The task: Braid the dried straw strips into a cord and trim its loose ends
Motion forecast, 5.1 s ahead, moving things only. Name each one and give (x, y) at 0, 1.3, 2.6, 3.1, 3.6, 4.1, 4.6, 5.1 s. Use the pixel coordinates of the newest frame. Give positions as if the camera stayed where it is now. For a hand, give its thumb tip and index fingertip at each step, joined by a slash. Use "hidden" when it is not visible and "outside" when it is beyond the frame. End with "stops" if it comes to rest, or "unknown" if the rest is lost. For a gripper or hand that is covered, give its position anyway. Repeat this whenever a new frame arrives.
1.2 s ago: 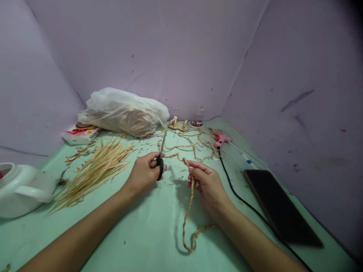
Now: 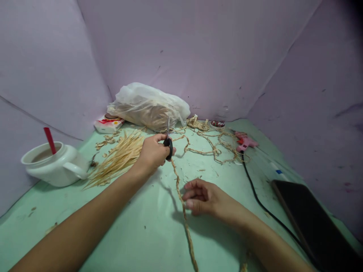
black-handled scissors: (168, 139) (154, 131) (191, 170) (194, 171) (195, 169) (193, 162) (179, 154) (174, 150)
braided straw cord: (182, 201) (189, 183) (219, 187) (222, 186) (218, 190) (219, 189) (191, 185) (187, 192)
left hand: (179, 149)/(172, 140) (167, 139)/(160, 131) (181, 179)/(194, 165) (184, 181)/(195, 182) (186, 182)/(195, 162) (187, 173)/(194, 167) (187, 162)/(184, 156) (183, 161)/(177, 150)
right hand: (186, 207)/(185, 193) (189, 185)/(184, 189) (208, 168)/(210, 170) (211, 166)/(214, 167) (206, 169)/(207, 172) (208, 168)/(210, 168) (188, 187)/(192, 188) (183, 196)/(191, 197)

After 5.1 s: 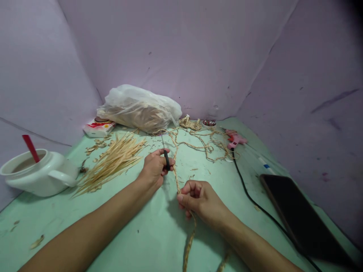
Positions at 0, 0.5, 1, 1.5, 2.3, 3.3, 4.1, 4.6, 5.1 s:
black-handled scissors: (165, 152) (169, 153) (185, 170) (184, 171) (184, 173) (186, 172) (182, 167) (184, 169) (171, 149)
braided straw cord: (179, 193) (186, 182) (207, 186) (208, 187) (207, 186) (208, 191) (206, 187) (206, 188) (203, 185)
left hand: (175, 162)/(169, 151) (184, 162)/(175, 153) (178, 180)/(183, 166) (174, 181)/(184, 170) (174, 182)/(184, 183) (176, 183)/(185, 176) (173, 180)/(182, 164) (176, 180)/(182, 176) (175, 162)/(176, 154)
right hand: (174, 197)/(183, 197) (182, 181)/(180, 181) (196, 167)/(198, 168) (195, 169)/(197, 170) (196, 168)/(199, 169) (195, 170)/(198, 173) (196, 171)/(195, 163) (194, 171)/(194, 164) (195, 173)/(194, 168)

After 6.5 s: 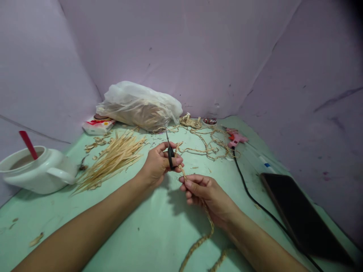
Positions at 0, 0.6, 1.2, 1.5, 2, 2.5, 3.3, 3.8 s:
black-handled scissors: (170, 148) (184, 167) (184, 166) (185, 166) (185, 165) (184, 162) (167, 148) (173, 151)
braided straw cord: (185, 179) (213, 188) (217, 190) (217, 190) (216, 190) (215, 191) (189, 176) (197, 169)
left hand: (184, 161)/(175, 148) (179, 176)/(185, 166) (174, 176)/(183, 161) (174, 176)/(184, 162) (175, 177)/(185, 160) (176, 173)/(188, 166) (180, 156)/(171, 145) (181, 160)/(177, 154)
right hand: (182, 181)/(179, 180) (198, 166)/(201, 163) (199, 167)/(201, 163) (199, 166)/(201, 163) (200, 167)/(201, 160) (198, 168)/(200, 161) (187, 176)/(181, 179) (193, 169)/(190, 168)

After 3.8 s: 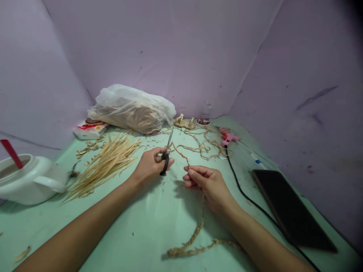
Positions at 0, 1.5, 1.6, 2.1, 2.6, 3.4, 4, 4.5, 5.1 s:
black-handled scissors: (167, 153) (181, 166) (181, 166) (178, 162) (158, 150) (162, 149) (180, 166) stops
braided straw cord: (190, 170) (210, 192) (210, 192) (209, 192) (177, 187) (178, 182) (196, 180) stops
left hand: (175, 162)/(170, 155) (170, 176)/(178, 160) (171, 176)/(178, 161) (172, 173)/(180, 165) (167, 156)/(164, 151) (175, 158)/(167, 149) (172, 177)/(178, 159) (170, 175)/(178, 159) (169, 176)/(182, 163)
right hand: (186, 170)/(184, 169) (199, 162)/(198, 161) (199, 162)/(199, 161) (198, 162)/(198, 161) (170, 194)/(169, 195) (175, 184)/(175, 181) (195, 167)/(195, 161) (195, 164)/(198, 160) (192, 167)/(194, 162)

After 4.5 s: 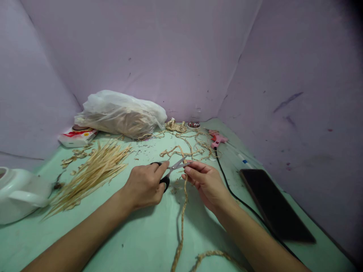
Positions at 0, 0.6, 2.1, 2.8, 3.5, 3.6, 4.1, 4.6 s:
black-handled scissors: (170, 170) (170, 169) (151, 158) (171, 174) (164, 162) (161, 159) (152, 159) (157, 161)
braided straw cord: (185, 182) (184, 182) (164, 195) (189, 186) (188, 186) (187, 186) (188, 183) (173, 190)
left hand: (161, 181)/(168, 163) (160, 181)/(173, 167) (162, 166)/(155, 156) (163, 185)/(170, 169) (164, 174)/(168, 168) (167, 169)/(165, 163) (164, 163)/(157, 157) (168, 168)/(160, 161)
right hand: (184, 168)/(187, 163) (181, 171)/(183, 166) (160, 206)/(162, 195) (180, 173)/(182, 168) (179, 172)/(182, 167) (177, 175)/(180, 168) (181, 176)/(182, 171) (169, 189)/(165, 183)

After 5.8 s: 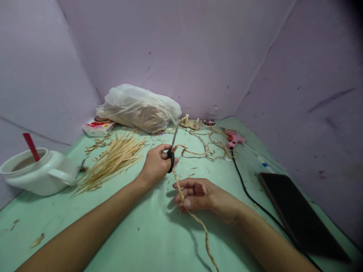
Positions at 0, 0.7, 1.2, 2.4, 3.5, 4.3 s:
black-handled scissors: (172, 150) (172, 150) (185, 163) (184, 162) (185, 167) (165, 149)
braided straw cord: (180, 193) (186, 183) (209, 183) (211, 184) (211, 192) (177, 193)
left hand: (180, 160)/(175, 150) (184, 158)/(176, 150) (182, 175)/(185, 165) (177, 174)/(185, 173) (173, 179)/(184, 172) (174, 158)/(168, 149)
right hand: (183, 206)/(174, 191) (184, 184)/(177, 179) (198, 167)/(198, 164) (200, 165)/(201, 161) (201, 166)/(197, 157) (177, 204)/(175, 199)

